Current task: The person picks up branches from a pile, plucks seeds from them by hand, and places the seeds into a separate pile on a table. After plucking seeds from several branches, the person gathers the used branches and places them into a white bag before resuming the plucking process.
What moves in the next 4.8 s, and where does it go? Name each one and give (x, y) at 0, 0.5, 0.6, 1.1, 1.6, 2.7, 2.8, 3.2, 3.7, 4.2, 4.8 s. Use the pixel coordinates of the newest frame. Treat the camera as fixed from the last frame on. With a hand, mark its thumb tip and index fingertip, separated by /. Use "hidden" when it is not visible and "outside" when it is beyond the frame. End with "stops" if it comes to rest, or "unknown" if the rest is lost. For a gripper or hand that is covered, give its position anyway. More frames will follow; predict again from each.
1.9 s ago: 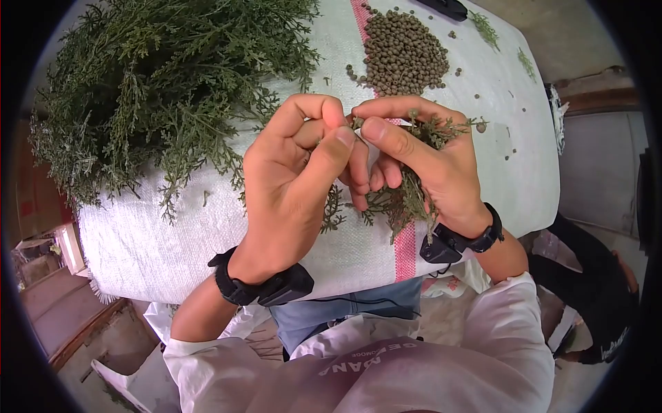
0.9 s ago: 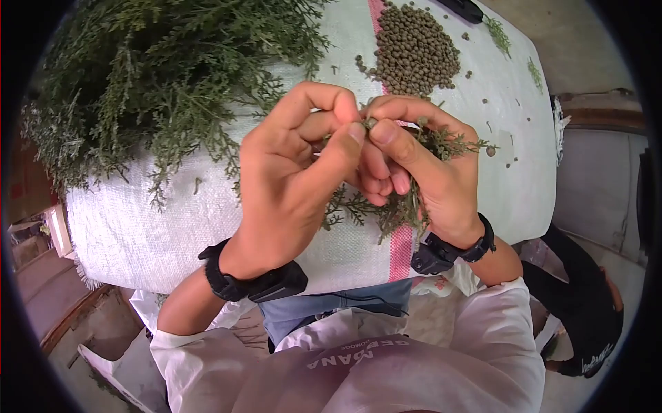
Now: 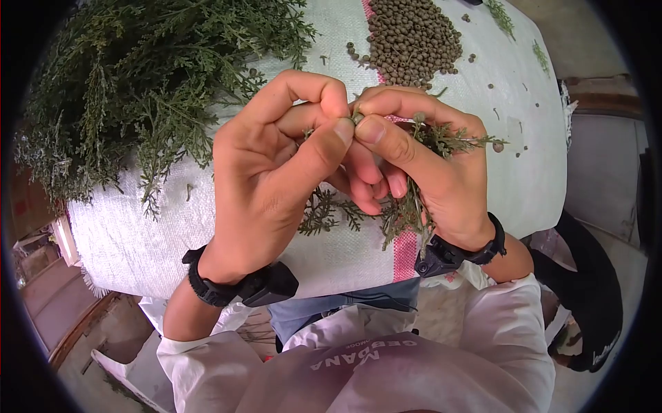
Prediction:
cypress sprig bunch with seeds: (412, 178) (424, 175) (414, 183) (366, 217) (128, 378) hidden hidden hidden hidden hidden hidden
white woven bag of branches: (171, 318) (171, 318) (171, 318) (171, 318) (171, 318) (221, 272) (225, 276) (229, 262) stops
left hand: (340, 112)/(342, 105) (405, 168)/(363, 83) (418, 194)/(377, 93) (389, 167)/(400, 141) (128, 375)/(117, 366) (204, 334)/(193, 329) (210, 336)/(201, 330) (152, 318)/(154, 314) (172, 278)/(173, 281) (182, 263)/(182, 263) (173, 260)/(169, 255)
right hand: (370, 127)/(355, 110) (420, 88)/(394, 72) (416, 112)/(382, 93) (292, 204)/(264, 142) (235, 325)/(168, 264) (223, 195)/(217, 179) (218, 195)/(208, 179) (148, 343)/(127, 337) (108, 296)/(86, 292) (113, 292)/(90, 276) (109, 281)/(90, 257)

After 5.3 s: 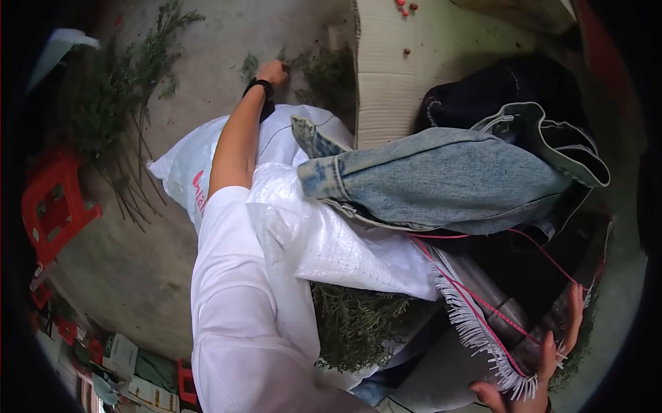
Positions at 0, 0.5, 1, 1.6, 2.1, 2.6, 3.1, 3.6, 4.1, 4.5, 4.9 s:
small cypress sprigs: (249, 68) (249, 68) (252, 60) (227, 60) (121, 217) (330, 412) outside outside outside outside hidden
left hand: (281, 72)/(286, 69) (229, 73)/(226, 75) (253, 70)/(241, 55) (236, 65)/(234, 70) (192, 298)/(176, 200) outside outside outside outside unknown
right hand: (538, 336)/(568, 291) (550, 331)/(573, 291) (548, 342)/(563, 323) (495, 366)/(556, 309) (479, 391)/(539, 354) (481, 386)/(538, 368) (479, 378)/(525, 369) (475, 372)/(516, 362) unknown

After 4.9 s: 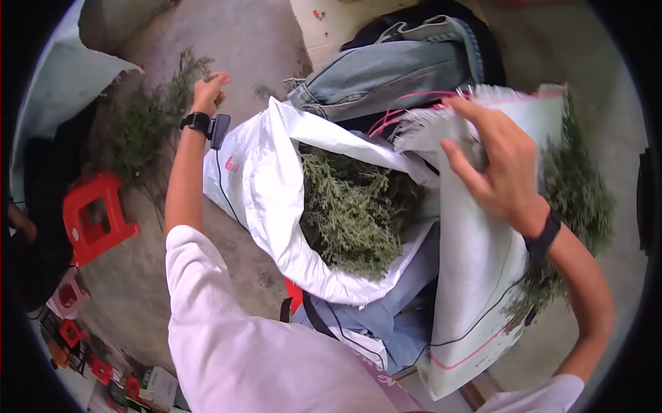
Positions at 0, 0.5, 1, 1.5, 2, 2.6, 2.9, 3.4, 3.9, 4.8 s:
white woven bag of branches: (321, 204) (321, 204) (321, 204) (321, 204) (321, 204) (318, 190) (283, 204) (240, 210) (237, 252) (267, 204)
small cypress twig: (266, 94) (266, 94) (266, 94) (264, 84) (408, 199) hidden hidden hidden hidden hidden
left hand: (226, 74)/(227, 75) (248, 101)/(250, 99) (265, 103)/(265, 104) (257, 89)/(259, 81) (373, 251)/(391, 208) (287, 214)/(268, 191) (164, 238)/(156, 226) (126, 199)/(129, 201) (124, 285)/(134, 277) (114, 176)/(120, 176)
right hand: (456, 145)/(456, 103) (472, 171)/(466, 119) (482, 175)/(470, 113) (471, 160)/(463, 111) (460, 155)/(467, 119) (421, 198)/(447, 161) (400, 252)/(437, 235) (373, 241)/(384, 243) (367, 295)/(370, 299) (443, 244)/(435, 241)

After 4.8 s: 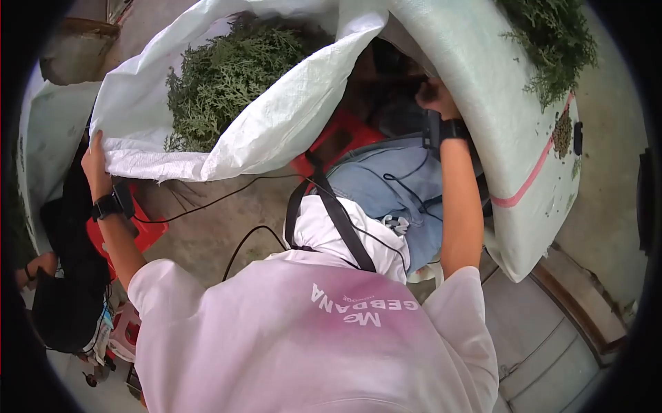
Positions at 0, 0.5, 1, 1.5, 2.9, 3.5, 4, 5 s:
white woven bag of branches: (233, 98) (234, 73) stops
handful of cypress branches: hidden hidden hidden hidden (500, 157) (554, 100) (549, 107) (522, 187)
thin cypress sprig: hidden hidden hidden hidden hidden (556, 159) (559, 189) (531, 186)
left hand: (98, 131)/(106, 137) (101, 133)/(71, 125) (459, 221)/(479, 198) (536, 175)/(548, 153) (528, 142)/(520, 147) (554, 116)/(550, 109) (563, 119)/(553, 110) (501, 181)/(515, 180)
right hand: (435, 76)/(424, 76) (401, 61)/(409, 55) (441, 195)/(437, 141) (566, 125)/(566, 124) (566, 132)/(570, 127) (537, 181)/(541, 177) (535, 217)/(536, 211) (515, 219)/(517, 209)

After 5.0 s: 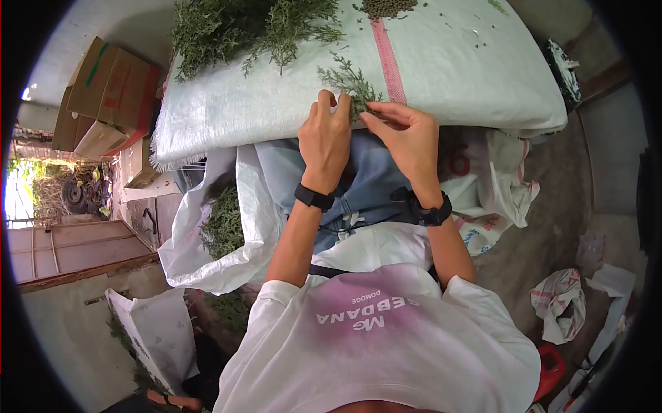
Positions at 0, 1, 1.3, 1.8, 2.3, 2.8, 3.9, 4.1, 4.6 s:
handful of cypress branches: (346, 95) (370, 69) (361, 63) (266, 42) (251, 74) (250, 67) (315, 62) (334, 67) (291, 69)
long cypress sprig: hidden hidden hidden hidden (282, 27) (286, 52) (340, 15) (365, 20) (421, 60)
left hand: (341, 115)/(343, 100) (361, 47)/(371, 52) (360, 43)/(356, 47) (282, 33)/(269, 32) (257, 62)/(264, 62) (270, 52)/(271, 52) (330, 46)/(325, 48) (350, 66)/(341, 68) (307, 61)/(302, 68)
right hand: (369, 115)/(373, 106) (401, 108)/(400, 94) (400, 99)/(393, 83) (371, 66)/(363, 59) (275, 41)/(288, 19) (292, 69)/(292, 34) (367, 5)/(366, 8) (413, 10)/(410, 10) (474, 46)/(474, 48)

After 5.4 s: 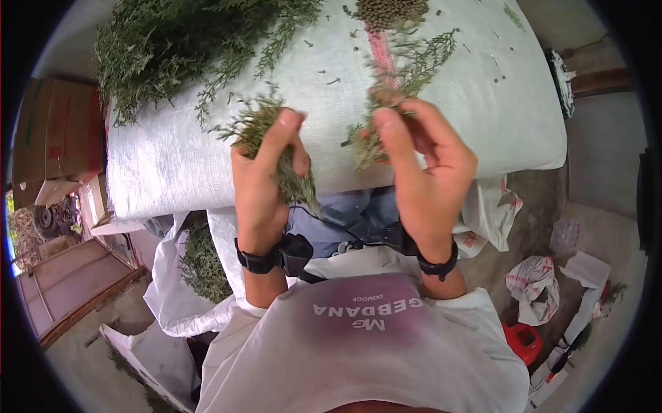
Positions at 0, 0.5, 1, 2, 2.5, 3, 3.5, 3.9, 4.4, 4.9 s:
handful of cypress branches: (269, 139) (275, 145) (386, 111) (342, 138) (261, 154) (217, 176) (204, 165) (218, 157) (287, 146) (335, 134)
long cypress sprig: (398, 93) (408, 96) (416, 89) hidden hidden hidden hidden hidden hidden hidden
short cypress sprig: hidden hidden hidden hidden hidden (196, 107) (258, 56) (250, 76) (332, 132) hidden
left hand: (293, 119)/(300, 120) (322, 128)/(310, 115) (377, 129)/(370, 98) (376, 134)/(351, 87) (264, 123)/(270, 106) (193, 154)/(203, 137) (181, 147)/(192, 135) (220, 127)/(230, 122) (309, 111)/(307, 100) (321, 88)/(328, 95)
right hand: (361, 134)/(365, 106) (439, 105)/(431, 81) (484, 70)/(478, 53) (362, 144)/(370, 114) (301, 155)/(297, 113) (215, 97)/(209, 83) (271, 43)/(265, 29) (258, 99)/(266, 97) (338, 154)/(356, 150) outside

